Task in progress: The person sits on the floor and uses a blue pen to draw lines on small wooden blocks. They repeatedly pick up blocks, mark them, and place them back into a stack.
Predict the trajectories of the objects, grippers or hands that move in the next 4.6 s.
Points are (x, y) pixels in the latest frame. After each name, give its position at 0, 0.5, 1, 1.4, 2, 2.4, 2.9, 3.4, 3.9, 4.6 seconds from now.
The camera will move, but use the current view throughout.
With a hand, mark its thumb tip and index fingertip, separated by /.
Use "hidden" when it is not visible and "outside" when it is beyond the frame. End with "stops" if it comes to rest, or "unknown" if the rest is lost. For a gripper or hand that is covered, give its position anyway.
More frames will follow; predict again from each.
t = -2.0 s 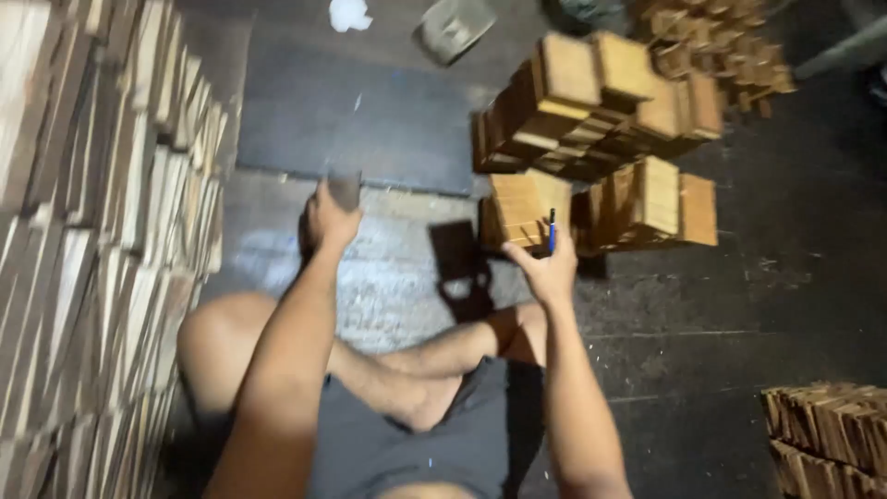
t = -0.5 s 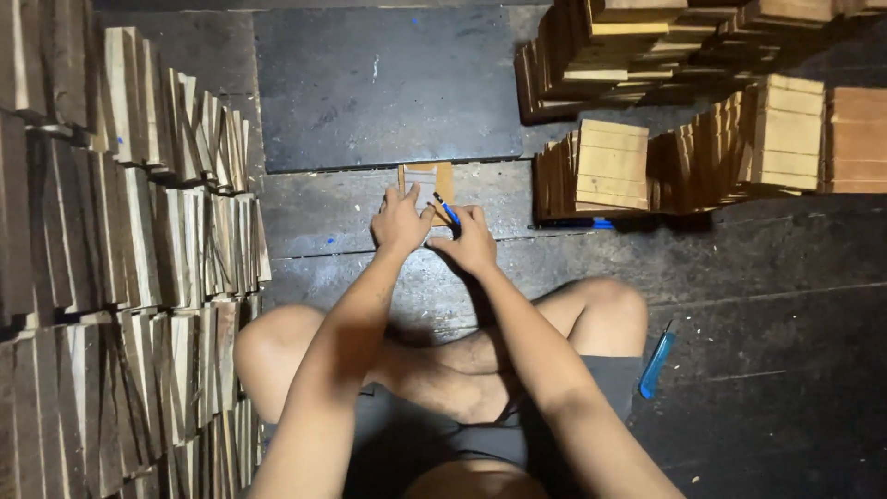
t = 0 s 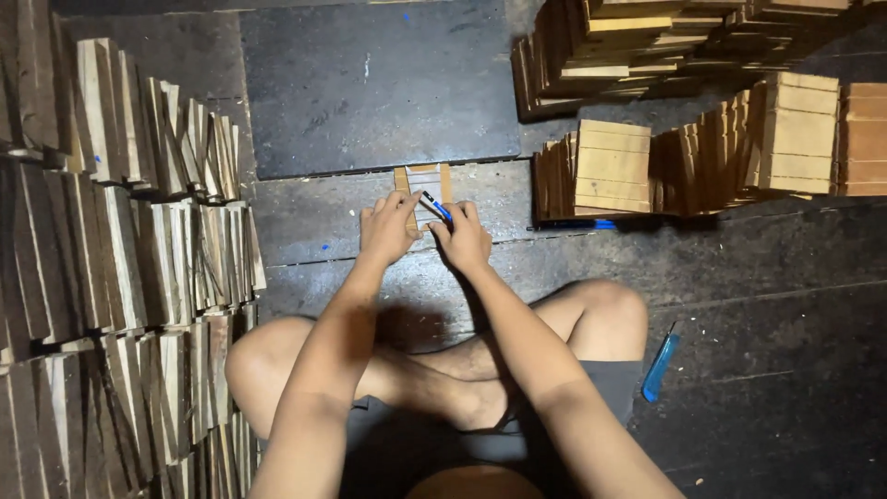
blue pen: (435, 208) (438, 205) (509, 196) (479, 203) (459, 189) (461, 208) (464, 183) (457, 193) (468, 212) (473, 220)
left hand: (420, 236)/(419, 196) (423, 230)/(417, 198) (430, 214)/(420, 192) stops
right hand: (432, 225)/(441, 209) (431, 230)/(439, 206) (497, 195)/(482, 199) (465, 200)/(472, 196) (446, 179)/(453, 185) (447, 197)/(456, 205) (450, 173)/(458, 180) (446, 185)/(455, 192) (456, 204)/(464, 209) (458, 211)/(465, 217)

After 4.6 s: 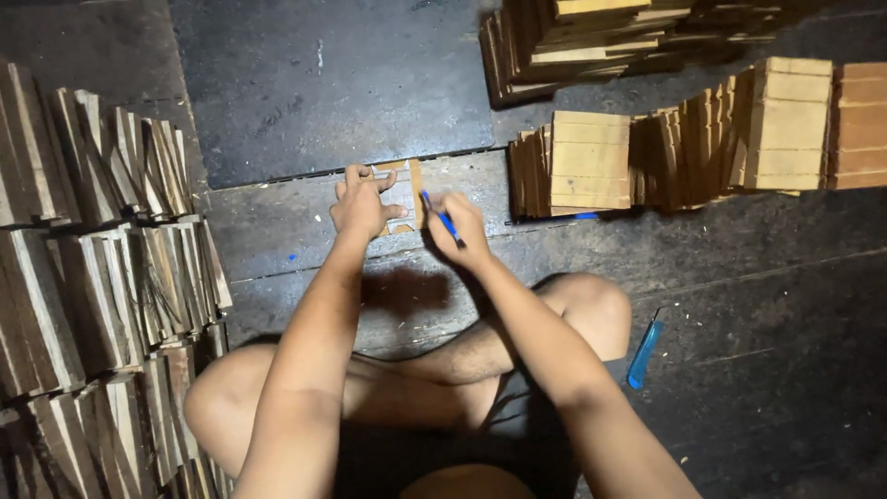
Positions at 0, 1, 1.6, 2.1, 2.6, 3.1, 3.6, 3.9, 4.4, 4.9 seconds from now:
blue pen: (445, 220) (428, 192) (430, 187) (442, 237) (435, 224) (426, 254) stops
right hand: (429, 212)/(436, 217) (418, 184)/(426, 190) (419, 179)/(424, 186) (428, 233)/(434, 235) (419, 213)/(431, 219) (405, 241)/(415, 245) (409, 236)/(421, 242) (408, 240)/(418, 247) (410, 238)/(421, 247) (416, 238)/(426, 249)

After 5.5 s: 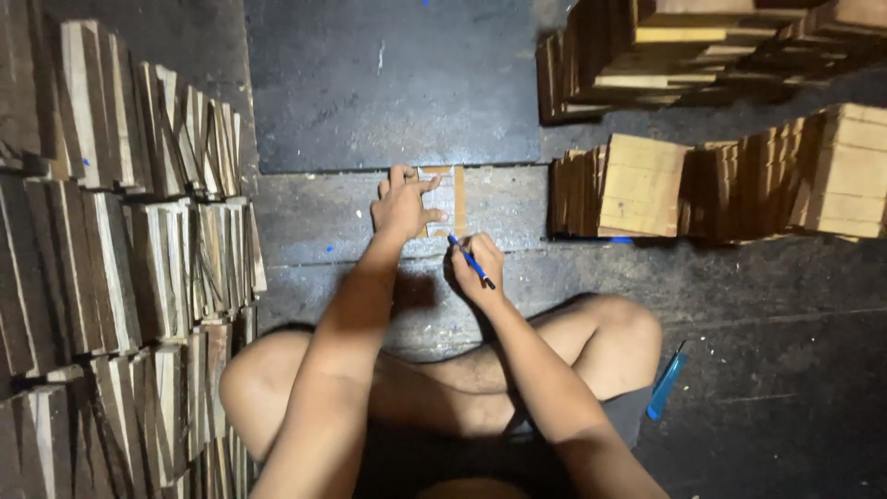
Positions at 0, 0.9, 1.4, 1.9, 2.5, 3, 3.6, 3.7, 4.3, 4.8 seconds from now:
blue pen: (471, 262) (456, 271) (461, 257) (464, 262) (527, 256) (466, 184) (421, 195) (419, 195) (406, 202) (403, 126)
thin gray tracing template: (437, 201) (436, 200) (437, 202) (437, 201) (434, 182) (432, 200) hidden hidden hidden (433, 203)
left hand: (442, 216)/(439, 182) (442, 217)/(438, 182) (441, 218)/(438, 183) (442, 217)/(439, 181) (443, 193)/(441, 192) (473, 232)/(466, 202) (473, 233)/(469, 221) (465, 226)/(452, 211) (469, 243)/(453, 217) (473, 254)/(447, 211)
right hand: (457, 245)/(467, 259) (439, 248)/(448, 258) (446, 240)/(456, 249) (453, 244)/(463, 254) (508, 243)/(517, 244) (447, 189)/(465, 182) (419, 216)/(418, 204) (415, 220)/(417, 206) (403, 225)/(409, 212) (400, 154)/(405, 140)

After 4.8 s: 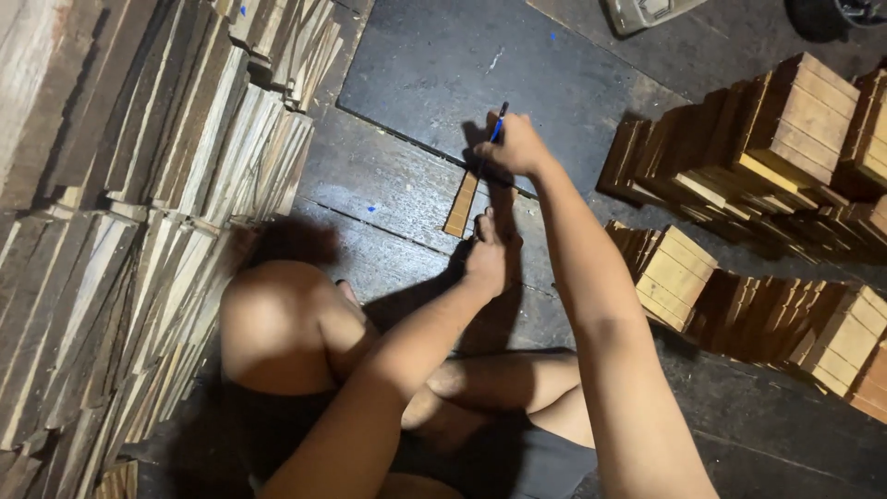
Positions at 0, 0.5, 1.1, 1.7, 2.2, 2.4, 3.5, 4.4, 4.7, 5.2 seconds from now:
blue pen: (498, 128) (488, 144) (480, 167) (475, 171) (538, 183) (532, 193) (530, 177) (538, 156) (522, 163) (522, 152)
left hand: (494, 268)/(491, 219) (500, 274)/(490, 225) (499, 260)/(493, 221) (501, 265)/(494, 230) (505, 266)/(513, 233) (504, 254)/(512, 235) (506, 241)/(504, 237) (506, 241)/(504, 238) (508, 233)/(513, 233) (517, 240)/(513, 235)
right hand: (482, 150)/(492, 140) (478, 167)/(482, 161) (464, 190)/(475, 176) (462, 195)/(474, 185) (521, 182)/(530, 178) (520, 189)/(528, 186) (513, 179)/(519, 178) (516, 173)/(520, 169) (512, 177)/(512, 173) (503, 158)/(507, 156)

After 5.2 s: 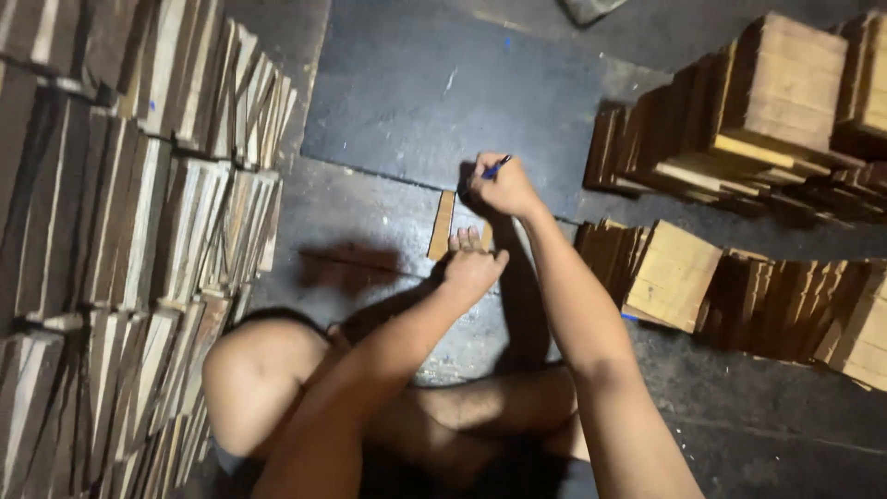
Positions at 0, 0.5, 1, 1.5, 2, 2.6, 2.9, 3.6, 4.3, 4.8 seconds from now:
blue pen: (492, 171) (499, 179) (453, 166) (490, 163) (499, 199) (492, 212) (491, 214) (471, 164) (429, 199) (467, 160)
thin gray tracing template: (467, 223) (466, 224) (462, 222) (467, 223) (464, 220) (461, 219) (463, 224) (468, 226) (459, 241) (470, 226)
left hand: (505, 259)/(502, 253) (506, 260)/(493, 253) (481, 258)/(475, 249) (492, 259)/(492, 255) (495, 258)/(492, 253) (489, 255)/(487, 247) (488, 256)/(493, 261) (488, 259)/(490, 256) (502, 259)/(493, 262) (491, 259)/(489, 256)
right hand: (474, 180)/(477, 177) (481, 187)/(487, 190) (465, 196)/(456, 180) (476, 173)/(478, 171) (476, 192)/(485, 196) (471, 205)/(485, 215) (472, 210)/(488, 216) (477, 194)/(475, 191) (457, 213)/(448, 205) (462, 190)/(466, 182)

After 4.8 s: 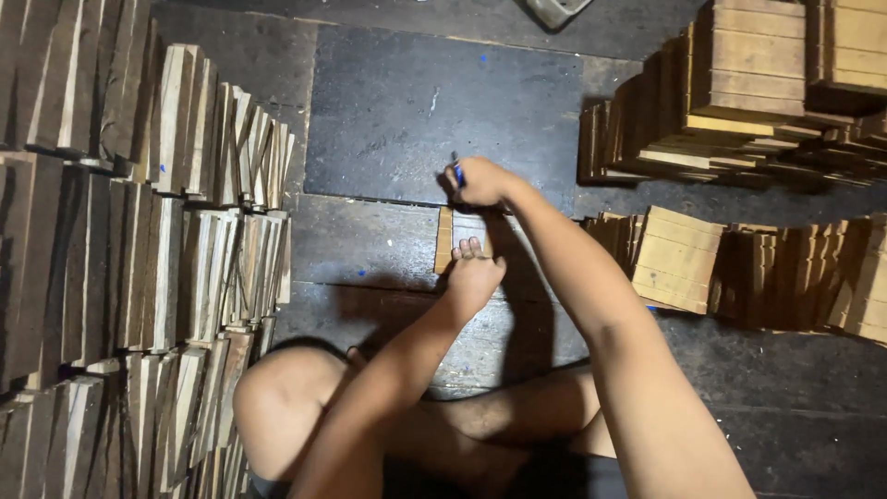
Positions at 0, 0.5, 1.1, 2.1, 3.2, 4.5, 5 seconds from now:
blue pen: (457, 172) (489, 211) (584, 321) (545, 310) (502, 461) (686, 354) (672, 278)
grooved wooden block: (464, 241) (464, 241) (464, 241) (464, 241) (430, 392) hidden hidden
thin gray tracing template: (470, 234) (465, 238) (464, 238) (436, 242) hidden (425, 322) (425, 322)
left hand: (494, 264)/(492, 261) (492, 265)/(494, 266) (470, 283)/(467, 268) (483, 253)/(447, 226) (401, 465)/(341, 401) unknown
right hand: (457, 201)/(459, 193) (465, 212)/(479, 214) (548, 304)/(552, 304) (520, 306)/(512, 302) (449, 472)/(446, 445) (641, 342)/(692, 324) (621, 278)/(679, 269)

